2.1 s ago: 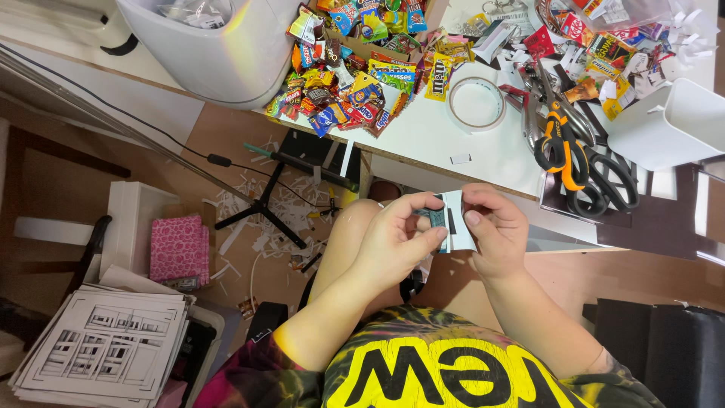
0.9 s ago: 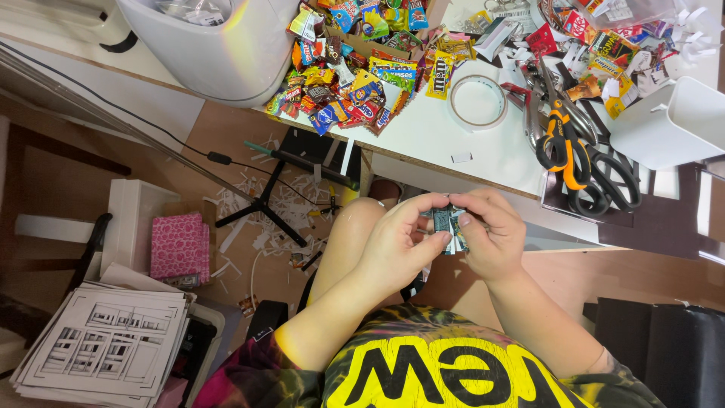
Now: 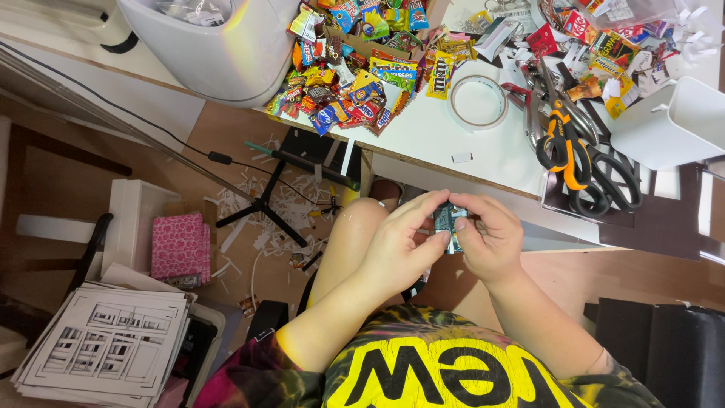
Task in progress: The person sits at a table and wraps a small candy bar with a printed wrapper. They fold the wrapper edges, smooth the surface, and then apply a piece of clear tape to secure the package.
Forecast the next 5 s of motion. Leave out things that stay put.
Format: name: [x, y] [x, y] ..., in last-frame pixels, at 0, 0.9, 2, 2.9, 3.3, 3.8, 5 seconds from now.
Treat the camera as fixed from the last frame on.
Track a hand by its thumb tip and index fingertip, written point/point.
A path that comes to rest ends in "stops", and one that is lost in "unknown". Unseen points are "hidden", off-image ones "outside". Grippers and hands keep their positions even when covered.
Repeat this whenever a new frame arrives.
small dark printed candy wrapper: [450, 227] [450, 227] [431, 205] [437, 206] [444, 203] [432, 208] [453, 211]
left hand: [446, 233]/[446, 192] [446, 239]/[445, 191] [439, 210]/[422, 175] [433, 208]/[429, 209] [433, 206]/[446, 203] [431, 208]/[434, 210] [437, 206]/[436, 205]
right hand: [459, 216]/[453, 199] [457, 219]/[453, 201] [436, 234]/[454, 185] [443, 211]/[458, 205] [455, 206]/[462, 201] [441, 219]/[448, 211] [442, 220]/[445, 210]

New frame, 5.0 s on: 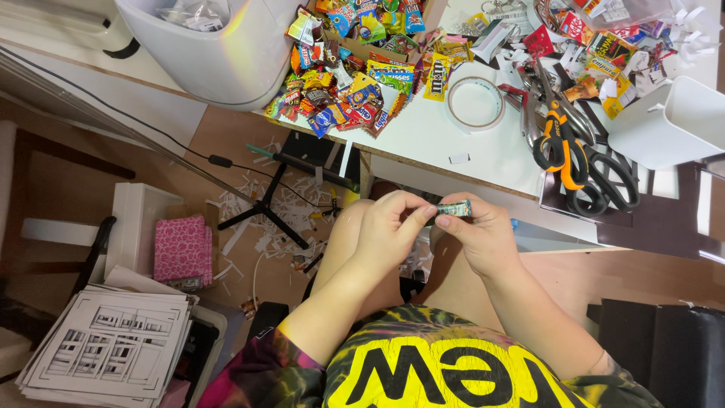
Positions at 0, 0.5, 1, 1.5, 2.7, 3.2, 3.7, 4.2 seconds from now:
small dark printed candy wrapper: [449, 210] [447, 209] [446, 210] [435, 210] [422, 197] [416, 202] [429, 208] [436, 207]
left hand: [432, 205]/[431, 205] [434, 211]/[431, 218] [429, 214]/[423, 226] [436, 214]/[414, 230] [420, 199]/[416, 169] [413, 198]/[424, 190] [433, 205]/[423, 192] [429, 208]/[426, 196]
right hand: [438, 219]/[441, 209] [443, 214]/[443, 208] [434, 222]/[439, 208] [444, 205]/[431, 208] [409, 234]/[416, 193] [408, 238]/[408, 198] [427, 218]/[424, 209] [438, 201]/[427, 192]

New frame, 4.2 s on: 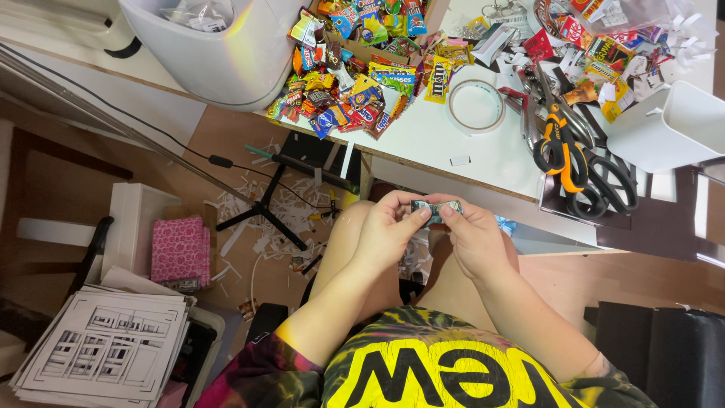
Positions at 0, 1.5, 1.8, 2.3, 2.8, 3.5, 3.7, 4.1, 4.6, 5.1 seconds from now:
small dark printed candy wrapper: [436, 210] [427, 214] [432, 217] [438, 213] [439, 214] [403, 209] [401, 210] [418, 188] [435, 134] [419, 139]
roll of white tape: [476, 105] [476, 105] [476, 105] [476, 105] [476, 105] [476, 105] [476, 105] [473, 102] [484, 118] [484, 118]
small piece of tape: [460, 161] [460, 161] [460, 161] [460, 161] [460, 161] [460, 161] [460, 161] [460, 161] [464, 166] [443, 195]
left hand: [430, 210]/[426, 199] [441, 232]/[427, 187] [433, 223]/[430, 203] [425, 222]/[432, 200] [433, 222]/[434, 204] [415, 223]/[413, 200] [405, 225]/[397, 197] [428, 200]/[413, 179] [433, 144]/[434, 118] [440, 201]/[444, 196]
right hand: [439, 203]/[428, 194] [446, 206]/[429, 201] [450, 198]/[421, 191] [433, 215]/[423, 224] [430, 223]/[425, 224] [451, 163]/[452, 152] [462, 142]/[465, 120] [465, 126]/[469, 119] [462, 167]/[471, 154] [451, 195]/[443, 195]

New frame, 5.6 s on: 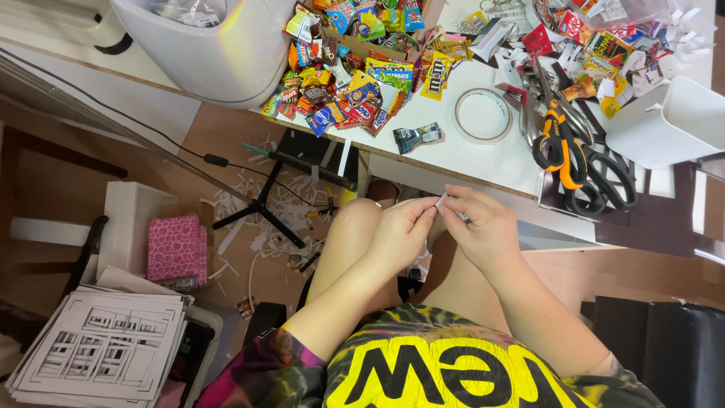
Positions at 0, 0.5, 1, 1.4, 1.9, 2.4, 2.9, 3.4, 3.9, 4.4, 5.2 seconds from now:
small dark printed candy wrapper: [418, 137] [418, 137] [418, 137] [418, 137] [418, 137] [418, 137] [418, 137] [418, 137] [418, 137] [418, 137] [429, 174]
small piece of tape: [442, 199] [433, 209] [437, 211] [434, 202] [432, 206] [437, 209] [444, 210] [442, 214] [438, 214] [448, 212] [486, 213]
left hand: [432, 209]/[443, 201] [428, 214]/[434, 211] [431, 217]/[435, 218] [419, 207]/[425, 211] [418, 205]/[426, 209] [433, 217]/[434, 210] [425, 213]/[435, 216] [435, 213]/[435, 214] [432, 213]/[434, 213] [437, 211]/[449, 211] [427, 186]/[423, 161]
right hand: [444, 207]/[443, 201] [439, 208]/[439, 208] [449, 208]/[446, 209] [456, 205]/[455, 205] [448, 212]/[443, 215] [455, 205]/[450, 208] [457, 206]/[455, 211] [453, 209]/[452, 214] [450, 210]/[447, 216] [458, 212]/[456, 214] [496, 205]/[499, 201]

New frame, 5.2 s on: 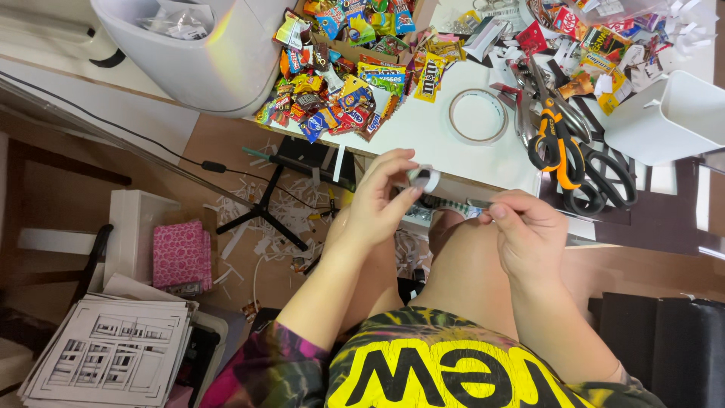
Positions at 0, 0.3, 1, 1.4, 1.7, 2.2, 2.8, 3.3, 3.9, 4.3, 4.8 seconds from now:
small dark printed candy wrapper: [423, 178] [424, 213] [424, 221] [430, 227] [426, 221] [422, 214] [423, 213] [428, 212] [408, 201] stops
small piece of tape: [480, 216] [472, 225] [426, 238] hidden hidden hidden hidden hidden hidden hidden hidden
left hand: [421, 190]/[416, 166] [423, 219]/[419, 195] [433, 219]/[436, 194] [436, 222]/[438, 204] [432, 225]/[432, 204] [427, 216]/[427, 195] [416, 210]/[422, 192] [418, 215]/[421, 196] [393, 189]/[412, 171] [393, 194]/[399, 170] [390, 198]/[392, 176]
right hand: [492, 207]/[494, 204] [484, 228]/[490, 222] [431, 236]/[434, 235] [431, 242]/[436, 197] [429, 242]/[440, 194] [430, 236]/[431, 223] [425, 227]/[435, 220] [421, 228]/[418, 213] [418, 228]/[420, 206] [416, 235]/[420, 210] [414, 251]/[405, 193]

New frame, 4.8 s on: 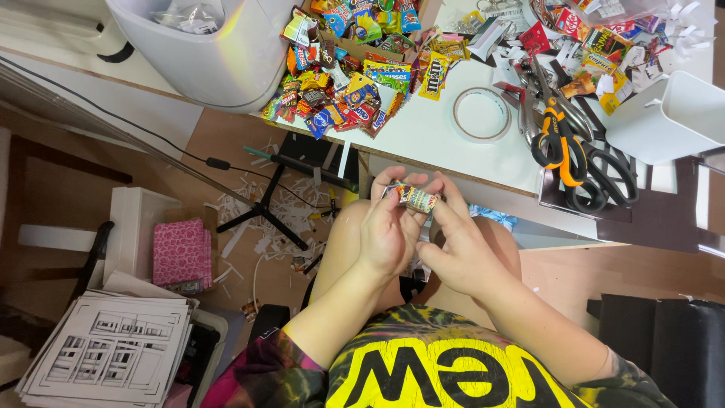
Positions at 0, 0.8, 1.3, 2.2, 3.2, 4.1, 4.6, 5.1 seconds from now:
small dark printed candy wrapper: [413, 197] [415, 201] [436, 210] [454, 208] [447, 215] [452, 215] [443, 214] [433, 211]
left hand: [396, 193]/[398, 172] [398, 190]/[407, 164] [421, 190]/[444, 181] [435, 208]/[432, 199] [429, 211]/[424, 210] [420, 211]/[422, 198] [436, 218]/[442, 195] [447, 234]/[432, 201]
right hand: [420, 246]/[411, 188] [424, 243]/[408, 196] [430, 218]/[426, 194] [443, 218]/[448, 204] [441, 224]/[449, 224] [455, 225]/[466, 220] [433, 223]/[440, 219] [466, 222]/[462, 216]

